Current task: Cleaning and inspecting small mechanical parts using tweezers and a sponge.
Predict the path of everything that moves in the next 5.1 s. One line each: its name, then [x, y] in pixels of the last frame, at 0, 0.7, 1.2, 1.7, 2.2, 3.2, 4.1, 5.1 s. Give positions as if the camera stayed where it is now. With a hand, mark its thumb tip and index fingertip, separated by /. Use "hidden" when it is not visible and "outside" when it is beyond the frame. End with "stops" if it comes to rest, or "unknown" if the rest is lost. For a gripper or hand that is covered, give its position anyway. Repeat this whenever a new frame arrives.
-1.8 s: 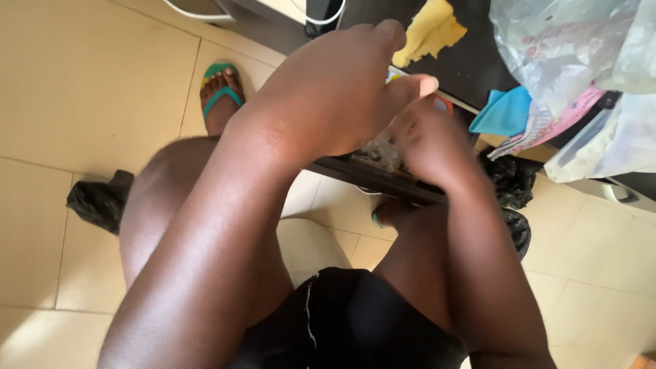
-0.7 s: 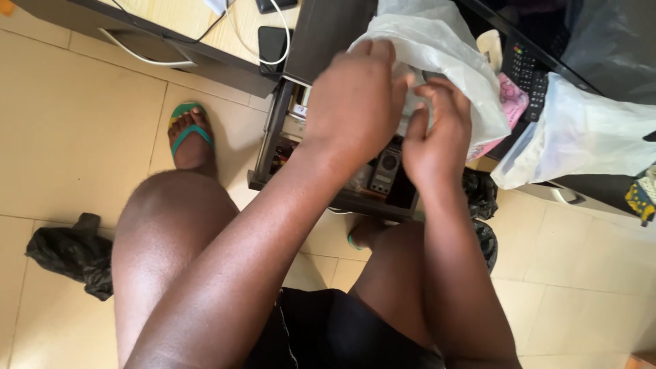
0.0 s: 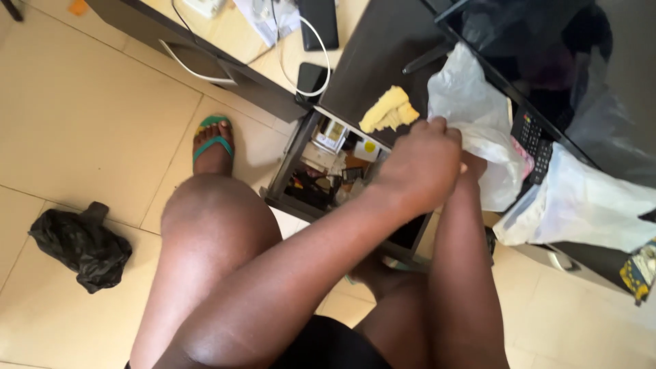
translucent grey plastic bag: [477, 123] [496, 103] [490, 116] [478, 123] [467, 129] [505, 157] [530, 184] [454, 229]
L-shaped metal hex key: hidden hidden [477, 177] [479, 112] [472, 95] [461, 104] [456, 121] [453, 125]
left hand: [460, 170]/[449, 147] [465, 143]/[462, 93] [473, 170]/[466, 139] [455, 114]/[441, 118] [451, 99]/[440, 104] [442, 107]/[428, 110] [436, 127]/[429, 125] [446, 138]/[445, 115]
right hand: [437, 138]/[449, 122] [491, 158]/[503, 148] [479, 181]/[470, 174] [444, 149]/[438, 132] [435, 82]/[431, 76] [537, 152]/[532, 141] [474, 202]/[467, 198] [528, 183]/[532, 180]

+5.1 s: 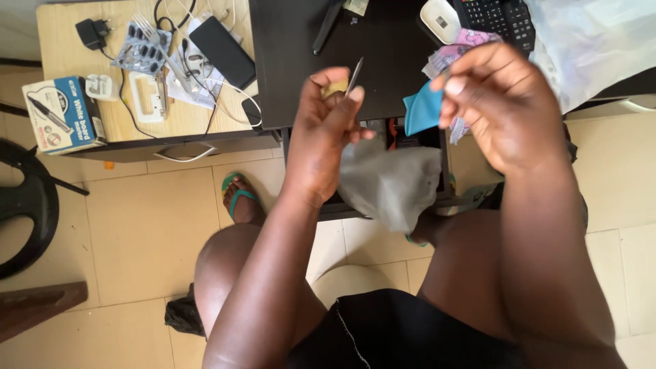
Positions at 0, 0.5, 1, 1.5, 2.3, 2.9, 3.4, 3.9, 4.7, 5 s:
L-shaped metal hex key: [355, 76] [378, 81] [402, 86] [438, 101] [458, 102] [472, 125] [456, 119] [446, 119] [442, 121] [418, 98]
tiny dark metal part: hidden hidden hidden [365, 92] [392, 99] [417, 105] [415, 103] [406, 100] [406, 99] [399, 91]
left hand: [352, 92]/[346, 72] [372, 108]/[372, 115] [387, 127]/[398, 130] [351, 96]/[360, 87] [402, 106]/[420, 90] [406, 102]/[418, 98] [403, 100]/[414, 97] [392, 99]/[402, 93] [392, 98]/[403, 92] [389, 93]/[398, 84]
right hand: [462, 76]/[465, 69] [382, 111]/[383, 107] [387, 89]/[357, 102] [427, 106]/[412, 123] [454, 117]/[457, 106] [454, 124]/[457, 109] [438, 117]/[440, 108] [428, 114]/[431, 107] [427, 115]/[429, 105] [426, 105]/[429, 97]

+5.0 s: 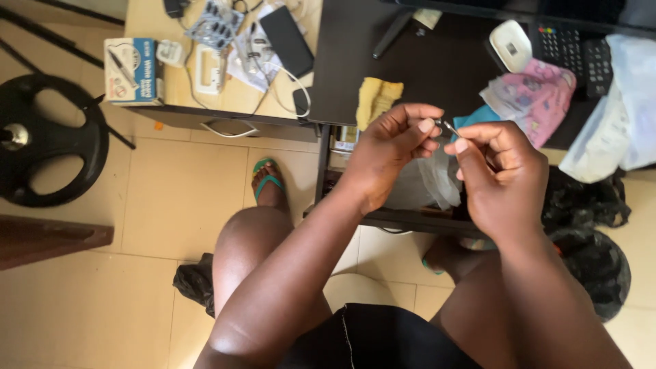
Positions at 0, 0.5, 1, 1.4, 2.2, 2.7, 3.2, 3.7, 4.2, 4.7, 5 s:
L-shaped metal hex key: [456, 133] [428, 137] [441, 122] [435, 117] [429, 109] stops
tiny dark metal part: [439, 122] [415, 115] [399, 100] [380, 95] [337, 87] [305, 80] [325, 88] [359, 107] [393, 126] [432, 150] [449, 150]
black and silver tweezers: hidden hidden hidden hidden hidden hidden hidden [265, 23] [466, 131] [520, 148] [523, 179]
left hand: [428, 122]/[439, 116] [406, 114]/[417, 109] [390, 103]/[399, 93] [373, 96]/[382, 89] [384, 117]/[394, 108] [303, 89]/[305, 75] [316, 95]/[323, 81] [323, 94]/[331, 78] [382, 130]/[395, 119] [420, 147]/[440, 159] [432, 142]/[451, 163]
right hand: [462, 141]/[467, 134] [436, 142]/[435, 137] [442, 125]/[442, 114] [440, 130]/[442, 114] [405, 86]/[400, 74] [257, 51]/[255, 49] [271, 53]/[271, 54] [270, 33]/[273, 32] [474, 144]/[469, 138] [525, 165]/[508, 151] [506, 179]/[508, 169]

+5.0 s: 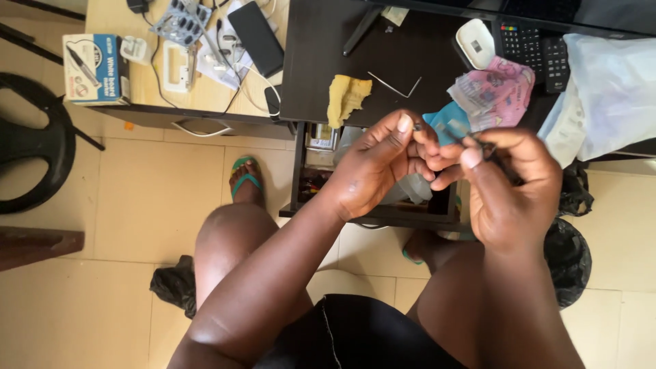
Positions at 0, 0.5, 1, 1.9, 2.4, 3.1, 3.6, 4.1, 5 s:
tiny dark metal part: [417, 126] [411, 124] [397, 115] [397, 112] [397, 114] [392, 119] [398, 105] [397, 115] [491, 152]
black and silver tweezers: [486, 152] [463, 149] [422, 161] [411, 158] [412, 160] [396, 162] [415, 144] [415, 170] [574, 179]
left hand: [401, 119]/[420, 139] [396, 115]/[413, 139] [385, 111]/[404, 123] [384, 107]/[405, 121] [385, 110]/[403, 126] [382, 114]/[400, 128] [385, 104]/[401, 118] [381, 112]/[405, 127] [480, 152]/[497, 159]
right hand: [470, 153]/[472, 142] [449, 148]/[451, 133] [419, 157]/[414, 138] [412, 151]/[407, 138] [410, 153]/[405, 138] [395, 160]/[398, 146] [405, 146]/[404, 133] [410, 160]/[412, 149] [571, 189]/[565, 182]

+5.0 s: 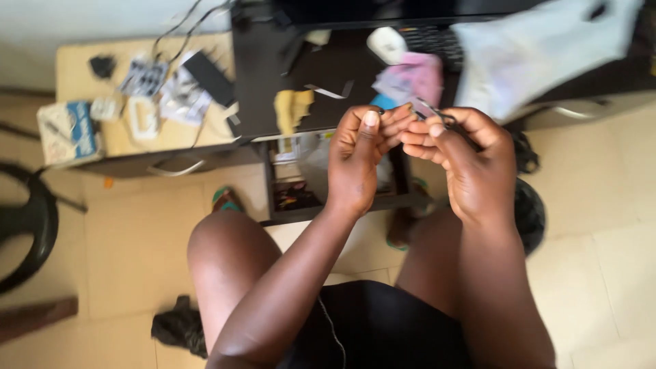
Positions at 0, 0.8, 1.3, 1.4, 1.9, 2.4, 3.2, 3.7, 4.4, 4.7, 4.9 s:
tiny dark metal part: [379, 113] hidden hidden hidden [526, 182] [338, 159] [304, 155] [316, 155] [324, 151] [317, 146] [318, 144]
black and silver tweezers: [439, 116] [581, 216] [578, 215] [567, 213] [587, 196] [397, 121] [324, 192] [333, 189] [328, 181] [329, 167] [343, 166]
left hand: [370, 115]/[387, 117] [527, 183]/[535, 193] [519, 192]/[521, 194] [525, 194]/[528, 197] [515, 185]/[527, 180] [328, 161]/[344, 158] [290, 157]/[306, 154] [310, 158]/[322, 153] [317, 156]/[323, 155] [319, 151]/[324, 152] [309, 149]/[319, 145]
right hand: [439, 124]/[434, 120] [574, 212]/[570, 206] [578, 221]/[572, 213] [570, 222]/[566, 214] [586, 208]/[591, 195] [402, 136]/[396, 105] [323, 187]/[319, 173] [334, 184]/[330, 167] [332, 182]/[322, 159] [332, 172]/[322, 151] [333, 170]/[332, 153]

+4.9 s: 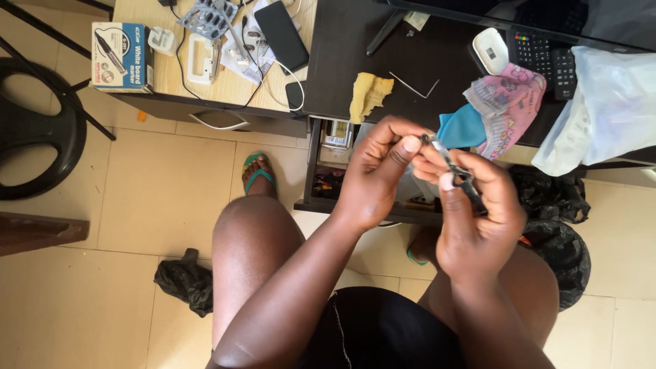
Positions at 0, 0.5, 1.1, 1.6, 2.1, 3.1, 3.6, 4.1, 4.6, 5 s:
tiny dark metal part: [424, 138] [431, 147] [429, 148] [431, 151] [431, 144] [407, 126] [386, 117] [338, 115] [272, 110] [290, 97]
black and silver tweezers: [459, 174] [458, 189] [442, 197] [444, 195] [443, 184] [449, 150] [418, 148] [384, 139] [325, 97] [336, 108]
left hand: [413, 141]/[424, 139] [421, 149]/[434, 145] [419, 149]/[431, 147] [423, 152]/[433, 154] [424, 152]/[432, 155] [396, 131]/[412, 128] [379, 126]/[393, 119] [328, 118]/[342, 117] [265, 113]/[279, 112] [280, 103]/[290, 94]
right hand: [445, 176]/[451, 155] [451, 190]/[457, 169] [440, 193]/[449, 172] [443, 193]/[450, 171] [442, 187]/[448, 162] [463, 164]/[445, 154] [445, 158]/[433, 157] [379, 145]/[373, 134] [317, 112]/[312, 104] [335, 121]/[335, 99]

